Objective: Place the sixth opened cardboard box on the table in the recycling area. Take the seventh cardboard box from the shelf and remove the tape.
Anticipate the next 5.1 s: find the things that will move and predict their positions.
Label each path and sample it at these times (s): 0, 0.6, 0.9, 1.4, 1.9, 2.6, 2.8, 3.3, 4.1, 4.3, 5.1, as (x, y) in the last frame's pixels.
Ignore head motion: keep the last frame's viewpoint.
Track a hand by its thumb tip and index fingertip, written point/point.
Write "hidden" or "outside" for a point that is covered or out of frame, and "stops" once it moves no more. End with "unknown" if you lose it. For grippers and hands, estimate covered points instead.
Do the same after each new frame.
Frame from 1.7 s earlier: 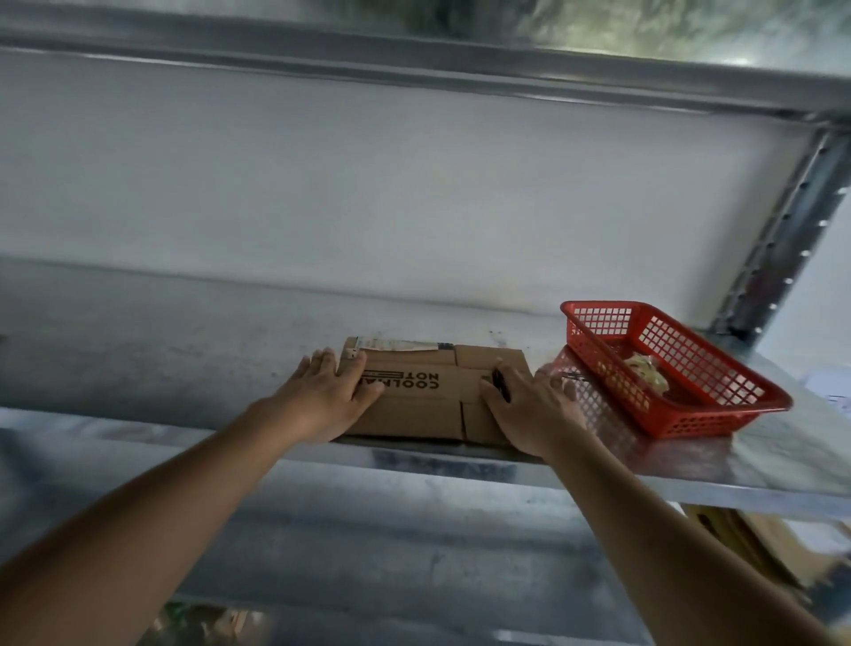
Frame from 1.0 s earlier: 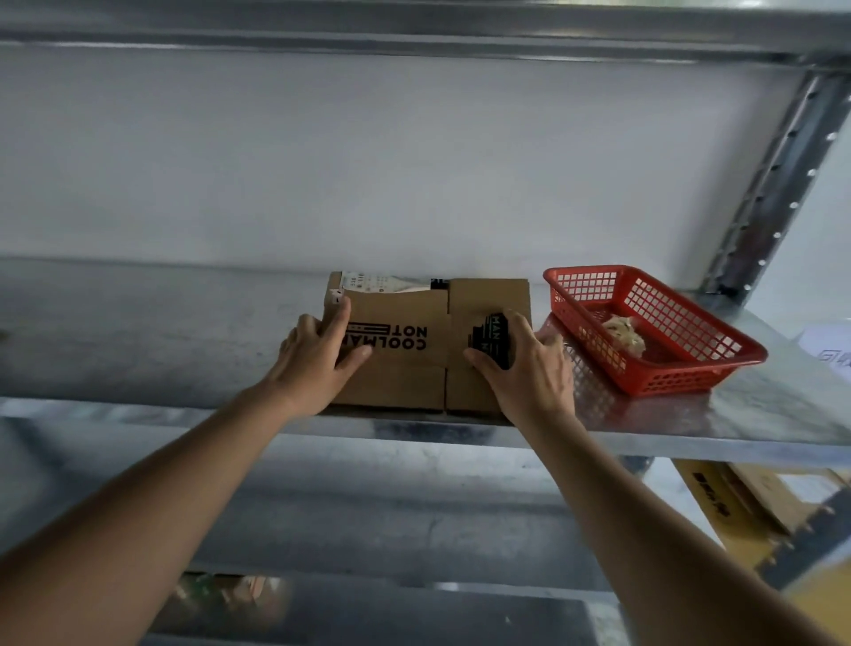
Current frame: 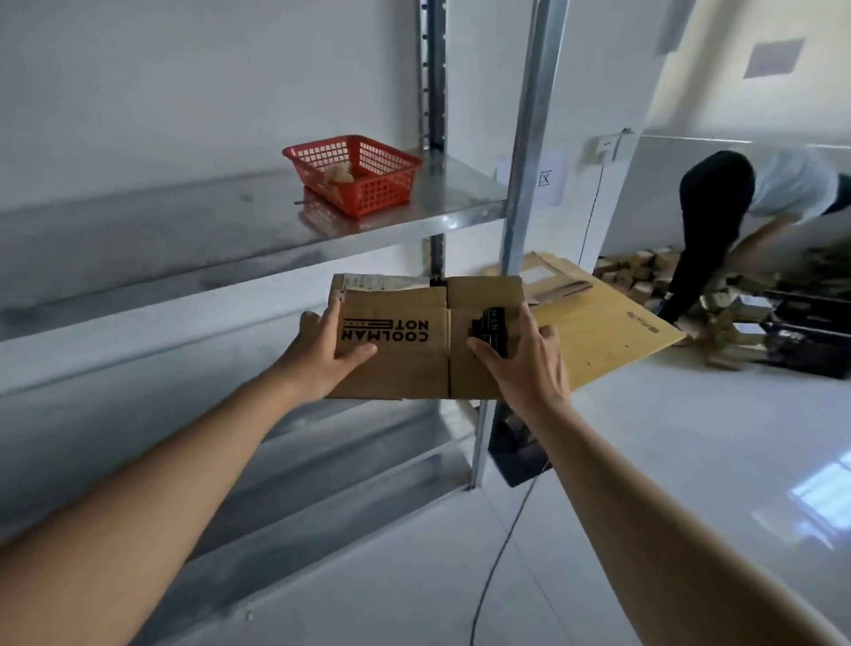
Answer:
flattened brown COOLMAN cardboard box: (423, 338) (593, 339) (609, 323) (593, 289) (551, 283) (533, 298) (532, 298) (514, 300) (514, 300) (514, 300) hidden
left hand: (378, 341)/(345, 286) (579, 343)/(531, 297) (596, 322)/(554, 285) (580, 283)/(546, 262) (551, 274)/(532, 260) (531, 294)/(530, 276) (530, 295)/(528, 278) (553, 264)/(537, 257) (625, 209)/(599, 192) (651, 195)/(621, 177) (671, 247)/(608, 201)
right hand: (469, 338)/(522, 299) (648, 343)/(686, 307) (656, 319)/(688, 290) (624, 276)/(649, 257) (580, 266)/(587, 250) (559, 282)/(547, 276) (558, 283)/(546, 277) (561, 256)/(551, 255) (635, 199)/(612, 190) (663, 186)/(632, 177) (690, 226)/(615, 212)

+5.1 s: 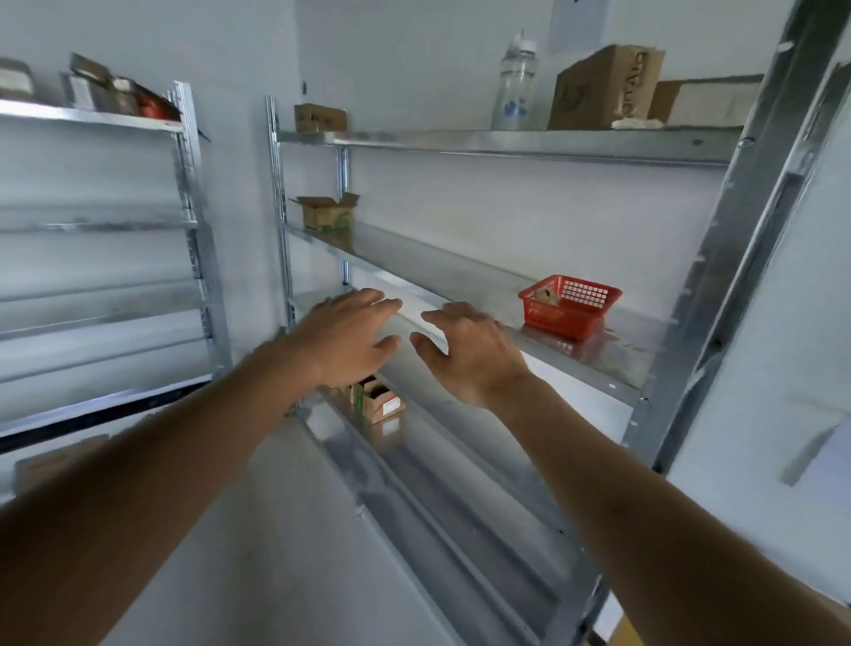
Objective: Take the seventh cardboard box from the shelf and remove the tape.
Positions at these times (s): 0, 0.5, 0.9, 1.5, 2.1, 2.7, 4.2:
open cardboard box with green print: (327, 213) (327, 213) (327, 213) (327, 213) (327, 213) (324, 218) (420, 249)
left hand: (400, 333)/(400, 293) (302, 251)/(307, 230) (300, 231)/(301, 217) (280, 218)/(285, 212) (292, 219)/(296, 215) (296, 221)/(301, 221) (385, 251)/(400, 243)
right hand: (417, 334)/(426, 316) (315, 253)/(330, 247) (308, 226)/(317, 227) (286, 217)/(295, 216) (302, 214)/(312, 204) (313, 215)/(315, 211) (394, 247)/(397, 242)

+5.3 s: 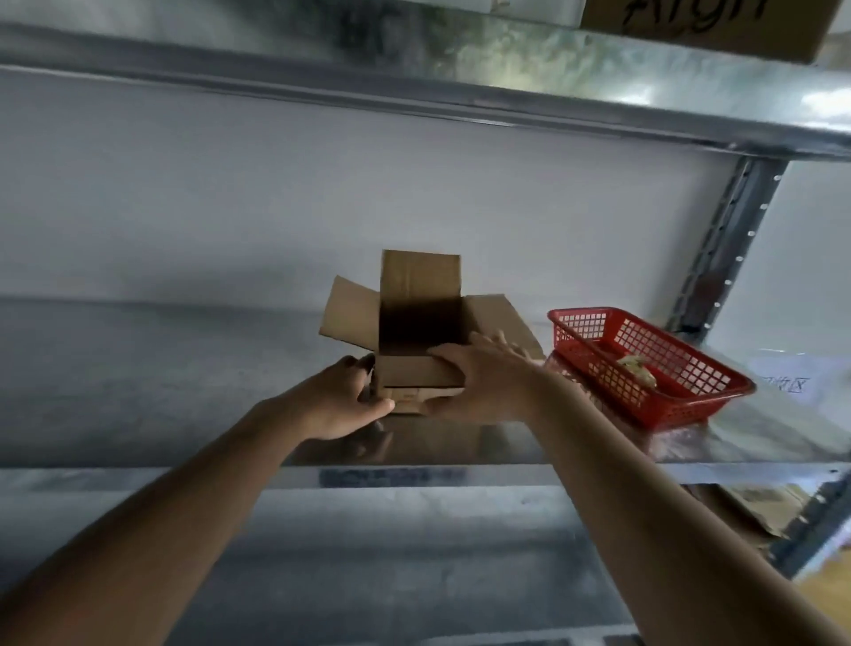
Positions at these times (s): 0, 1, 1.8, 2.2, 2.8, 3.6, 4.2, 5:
open cardboard box with green print: (420, 344) (387, 369) (404, 387) (404, 386) (410, 384) (409, 393) (408, 391) (407, 384)
strip of clear packing tape: hidden hidden (447, 389) (447, 389) (450, 385) (475, 359) stops
left hand: (396, 399)/(392, 377) (406, 383)/(426, 331) (437, 383)/(447, 352) (434, 372)/(445, 352) (454, 352)/(432, 345) (451, 356)/(465, 345) (445, 348)/(461, 338) (454, 348)/(457, 349)
right hand: (418, 403)/(423, 353) (456, 351)/(490, 365) (480, 392)/(484, 370) (492, 382)/(481, 377) (483, 358)/(478, 359) (491, 345)/(483, 332) (489, 363)/(493, 367) (476, 361)/(483, 328)

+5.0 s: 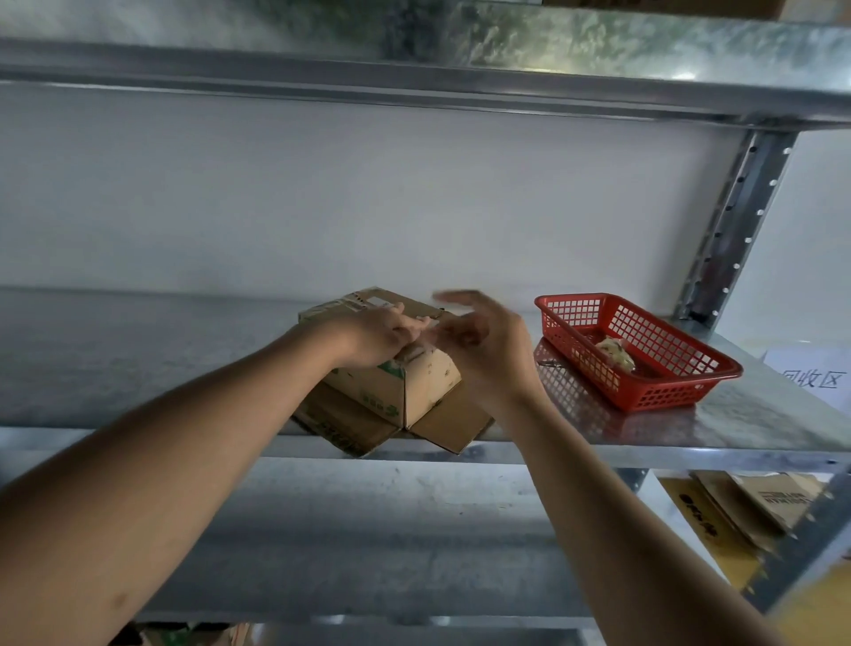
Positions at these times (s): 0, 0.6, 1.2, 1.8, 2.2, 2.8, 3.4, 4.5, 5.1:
open cardboard box with green print: (386, 365) (383, 365) (384, 364) (389, 363) (388, 369) (390, 370) (393, 370) (423, 345) (426, 343)
strip of clear packing tape: (428, 340) (421, 345) (425, 337) (430, 345) (432, 349) (445, 354) (441, 346) (496, 332) (523, 330)
left hand: (418, 326)/(427, 329) (414, 331)/(432, 320) (423, 324)/(435, 318) (422, 322)/(433, 317) (426, 324)/(433, 316) (423, 321)/(426, 310) (432, 319)/(432, 309) (474, 323)/(487, 311) (479, 320)/(488, 308)
right hand: (424, 334)/(432, 302) (440, 328)/(428, 317) (431, 334)/(434, 348) (431, 344)/(439, 348) (434, 343)/(444, 352) (453, 355)/(447, 360) (441, 345)/(451, 352) (497, 337)/(496, 342) (534, 325)/(535, 327)

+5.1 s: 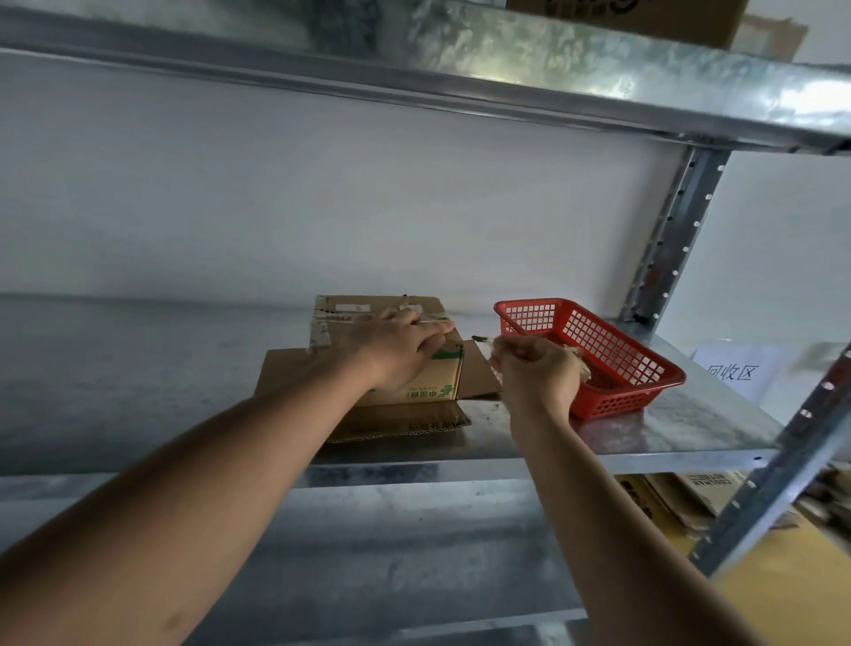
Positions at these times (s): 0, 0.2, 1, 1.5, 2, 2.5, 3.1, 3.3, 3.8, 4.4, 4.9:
open cardboard box with green print: (386, 357) (389, 359) (440, 364) (442, 363) (393, 363) (356, 372) (367, 370) (366, 371) (366, 370) (371, 368) (378, 372)
strip of clear packing tape: (487, 344) (485, 344) (569, 356) stops
left hand: (441, 333)/(450, 318) (448, 334)/(455, 319) (502, 330)/(497, 315) (491, 326)/(490, 315) (398, 316)/(388, 327) (370, 330)/(371, 332) (366, 332)/(376, 328) (385, 325)/(390, 310) (397, 335)/(397, 316) (407, 334)/(394, 322) (410, 328)/(397, 319)
right hand: (498, 339)/(499, 341) (487, 343)/(497, 348) (573, 355)/(578, 350) (547, 323)/(537, 319) (422, 339)/(430, 310) (387, 348)/(384, 321) (413, 363)/(412, 336) (425, 358)/(427, 333) (437, 360)/(439, 354) (457, 347)/(446, 336) (442, 336)/(425, 329)

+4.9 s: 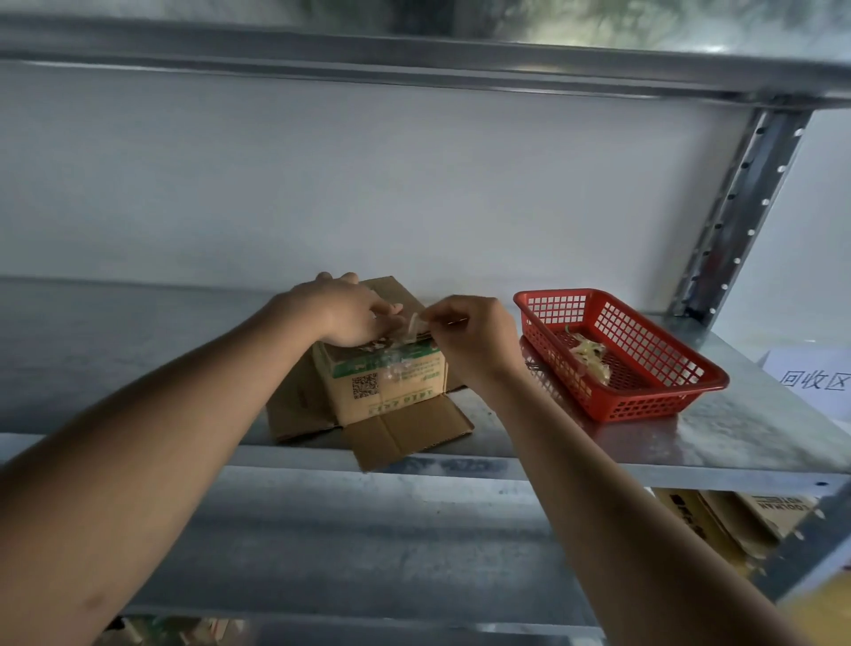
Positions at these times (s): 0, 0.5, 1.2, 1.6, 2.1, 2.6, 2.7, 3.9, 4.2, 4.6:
open cardboard box with green print: (376, 360) (371, 363) (367, 363) (366, 363) (367, 362) (366, 364) (368, 364) (321, 367) (320, 359) (325, 358)
left hand: (407, 316)/(401, 307) (400, 322)/(399, 305) (394, 320)/(395, 310) (396, 325)/(393, 308) (399, 326)/(391, 307) (398, 325)/(394, 310) (383, 321)/(392, 309) (356, 324)/(372, 316) (355, 318)/(372, 309) (357, 316)/(374, 306)
right hand: (438, 325)/(419, 317) (405, 326)/(433, 345) (397, 327)/(396, 323) (421, 326)/(431, 349) (405, 337)/(421, 341) (396, 335)/(393, 354) (384, 336)/(379, 347) (398, 329)/(384, 327) (391, 330)/(380, 329) (400, 344)/(395, 349)

